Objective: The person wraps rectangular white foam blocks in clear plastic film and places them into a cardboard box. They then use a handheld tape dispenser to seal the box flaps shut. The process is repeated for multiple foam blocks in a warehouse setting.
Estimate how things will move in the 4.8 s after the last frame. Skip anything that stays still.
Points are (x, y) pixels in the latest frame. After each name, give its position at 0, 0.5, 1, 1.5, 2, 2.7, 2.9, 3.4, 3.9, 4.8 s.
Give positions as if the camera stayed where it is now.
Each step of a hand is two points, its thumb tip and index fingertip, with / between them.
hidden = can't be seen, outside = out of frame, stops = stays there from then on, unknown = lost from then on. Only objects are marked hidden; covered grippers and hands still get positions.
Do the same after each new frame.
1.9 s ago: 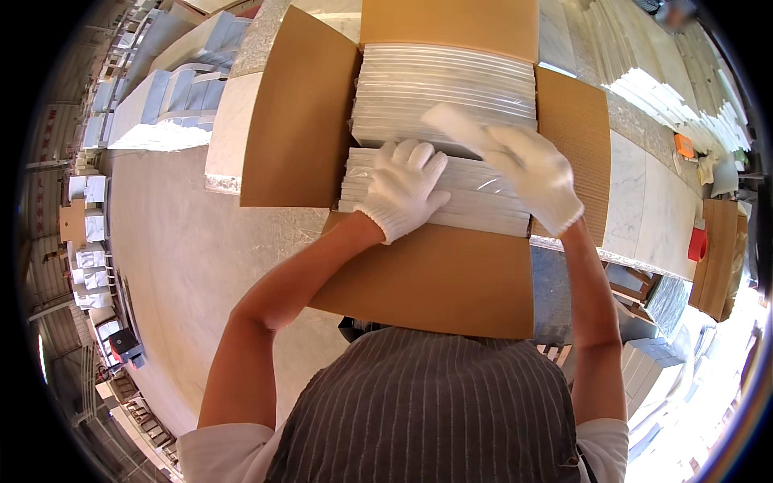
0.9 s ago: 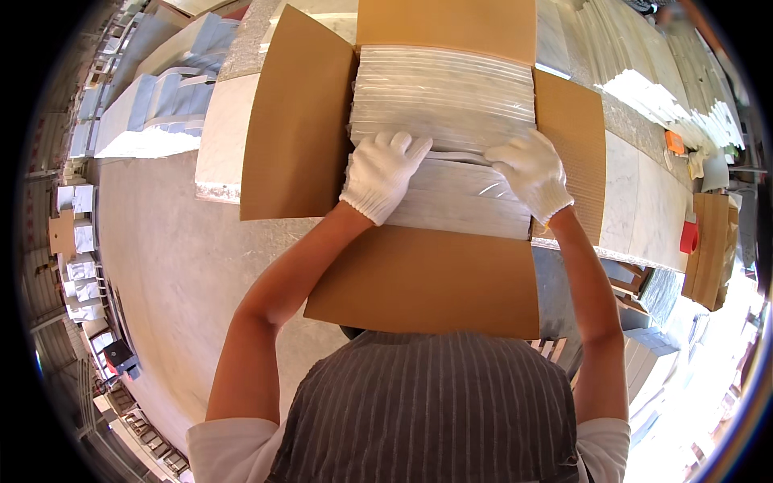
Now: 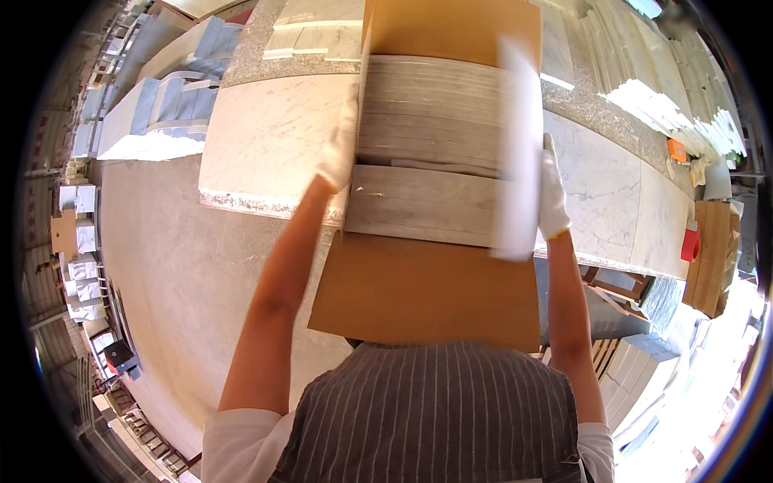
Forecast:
white cardboard box: (441, 157) (446, 154) (449, 158) (445, 157) (443, 149) (449, 151) (448, 148) (435, 148) (447, 139) (439, 140)
left hand: (329, 119)/(324, 101) (388, 123)/(380, 92) (404, 138)/(396, 103) (330, 253)/(325, 238) (425, 249)/(432, 236) (429, 228)/(439, 207) (431, 231)/(440, 207) (430, 232)/(445, 203) (423, 89)/(420, 72) (440, 69)/(431, 68)
right hand: (531, 160)/(541, 144) (534, 145)/(533, 134) (495, 142)/(507, 109) (433, 142)/(426, 120) (445, 150)/(428, 120) (530, 57)/(535, 49) (497, 70)/(496, 68) (462, 77)/(472, 56) (462, 81)/(472, 69) (464, 86)/(474, 68)

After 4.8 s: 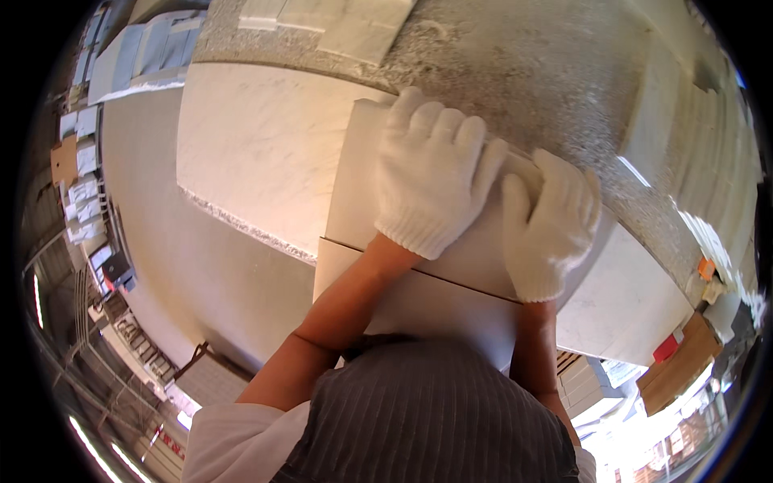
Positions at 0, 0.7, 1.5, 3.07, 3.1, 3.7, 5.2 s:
white cardboard box: (447, 260) (436, 240) (467, 230) (458, 233) (458, 236) (440, 228) (440, 228)
red tape dispenser: (667, 348) (667, 348) (667, 348) (643, 368) (634, 380) (518, 327) (515, 350)
left hand: (490, 141)/(476, 136) (506, 230)/(503, 175) (500, 198)/(509, 153) (475, 188)/(484, 150) (477, 188)/(484, 149) (423, 263)/(412, 179) (473, 357)/(488, 343)
right hand: (515, 174)/(543, 153) (520, 157)/(541, 144) (551, 257)/(573, 235) (643, 378)/(624, 337) (634, 388)/(614, 344) (509, 355)/(515, 295) (518, 384)/(510, 346)

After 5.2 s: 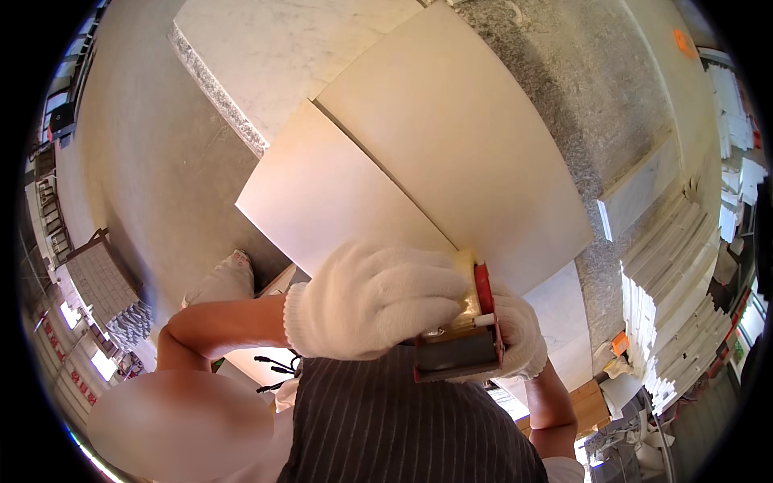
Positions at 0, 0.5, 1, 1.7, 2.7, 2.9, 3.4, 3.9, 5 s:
white cardboard box: (411, 175) (411, 175) (411, 175) (411, 175) (413, 182) (411, 182) (423, 197) (425, 195) (412, 170)
red tape dispenser: (461, 328) (447, 322) (450, 324) (400, 241) (391, 230) (391, 228) (394, 234) (510, 343) (530, 301)
left hand: (414, 322)/(446, 306) (363, 317)/(384, 240) (426, 323)/(436, 316) (291, 51)/(299, 69) (313, 103)/(339, 86) (319, 52)/(340, 54) (382, 53)/(384, 31) (485, 136)/(461, 59) (491, 253)/(523, 241)
right hand: (447, 372)/(453, 325) (445, 372)/(454, 325) (439, 375)/(453, 325) (406, 275)/(443, 233) (398, 256)/(431, 224) (411, 244)/(446, 219) (380, 233)/(431, 214) (505, 358)/(518, 324) (515, 310)/(530, 299)

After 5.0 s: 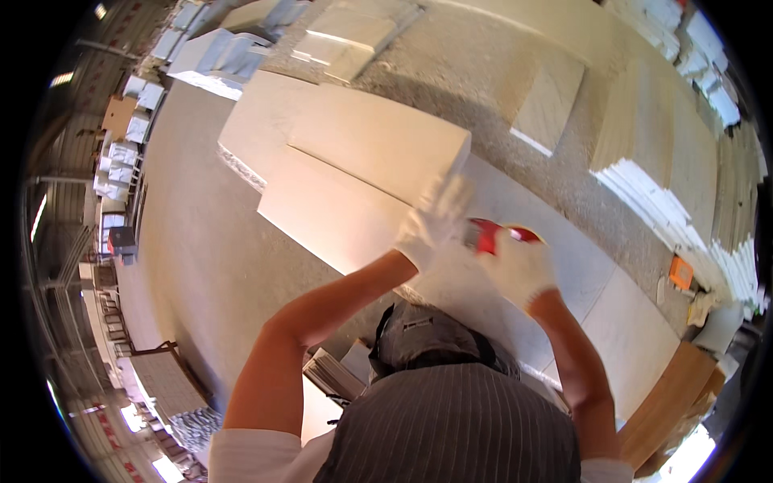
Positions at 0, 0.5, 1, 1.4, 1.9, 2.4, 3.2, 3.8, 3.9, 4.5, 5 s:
white cardboard box: (362, 175) (362, 175) (366, 179) (376, 187) (371, 194) (362, 213) (375, 206) (360, 199) (363, 203) (373, 240) (377, 224)
red tape dispenser: (495, 238) (603, 304) (603, 317) stops
left hand: (447, 218)/(466, 196) (406, 249)/(413, 217) (307, 140)/(319, 142) (331, 139)/(334, 121) (365, 105)/(374, 92) (387, 120)/(402, 112) (413, 97)/(423, 117) (416, 81)/(419, 103) (419, 83)/(421, 103) (470, 183)/(464, 194) (470, 186)/(462, 195)
right hand: (487, 255)/(503, 244) (598, 314)/(629, 303) (442, 234)/(452, 215) (499, 156)/(505, 149) (493, 165)/(484, 168) (434, 298)/(451, 294) (357, 278)/(367, 272) (328, 276)/(353, 287) (329, 274)/(356, 288) (333, 274)/(361, 283) (388, 264)/(387, 244)

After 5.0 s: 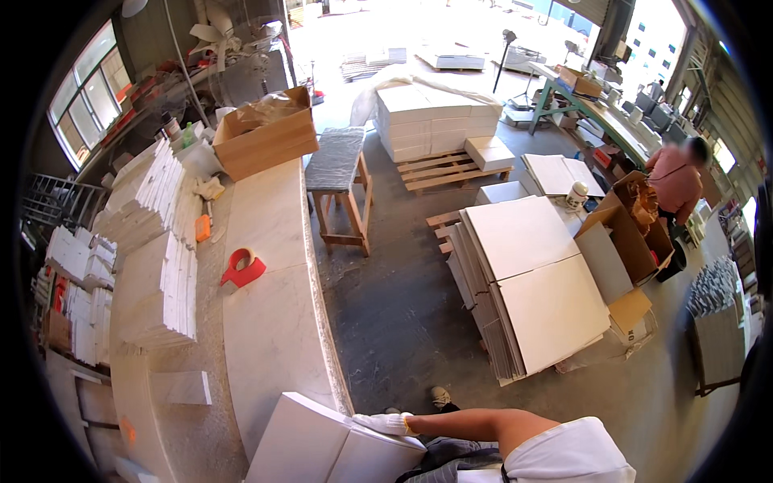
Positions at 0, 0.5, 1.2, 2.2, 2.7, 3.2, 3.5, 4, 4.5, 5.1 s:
white cardboard box: (336, 449) (334, 442) (346, 344) (387, 164) (405, 131) (432, 113) (451, 110) (466, 97) (476, 90) (508, 107)
left hand: (252, 411)/(265, 412) (252, 408)/(263, 410) (263, 323)/(271, 332) (360, 118)/(360, 120) (389, 91)/(390, 92) (424, 78)/(421, 78) (437, 76)/(438, 79) (447, 69)/(449, 71) (455, 72)/(453, 70) (474, 96)/(474, 94)
right hand: (356, 421)/(354, 431) (350, 406)/(343, 419) (395, 309)/(386, 321) (435, 172)/(424, 171) (444, 148)/(436, 150) (468, 131)/(459, 132) (487, 127)/(480, 124) (498, 113)/(490, 112) (503, 109)/(496, 109) (527, 119)/(523, 122)

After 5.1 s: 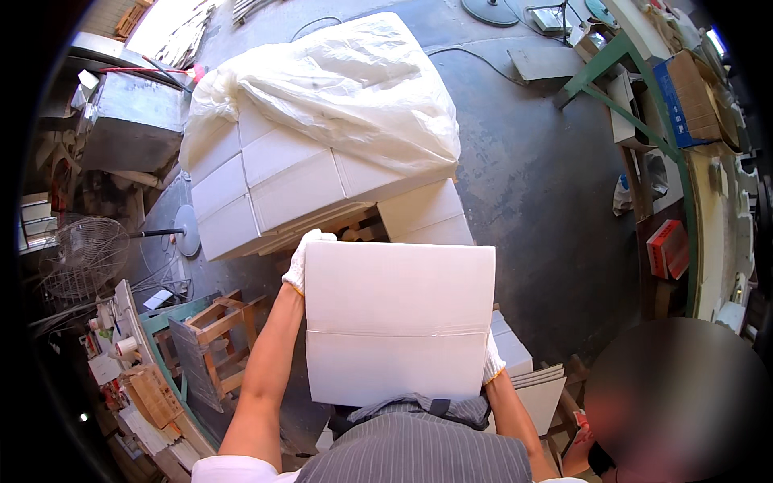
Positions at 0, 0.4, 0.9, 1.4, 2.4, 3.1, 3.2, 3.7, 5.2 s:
white cardboard box: (399, 324) (434, 312) (426, 267) (423, 240) (423, 234) (422, 226) (422, 226) (422, 226) hidden
left hand: (323, 230)/(314, 245) (373, 235)/(370, 246) (361, 219)/(370, 224) (367, 203)/(375, 201) (383, 227)/(373, 236) (396, 247)/(399, 249) (380, 257)/(382, 265) (280, 386)/(288, 389) (310, 423)/(325, 419)
right hand: (472, 316)/(459, 312) (500, 313)/(488, 311) (483, 252)/(470, 257) (472, 220)/(466, 227) (477, 265)/(469, 255) (485, 263)/(483, 267) (487, 277)/(484, 281) (457, 278)/(455, 288) (231, 407)/(238, 404)

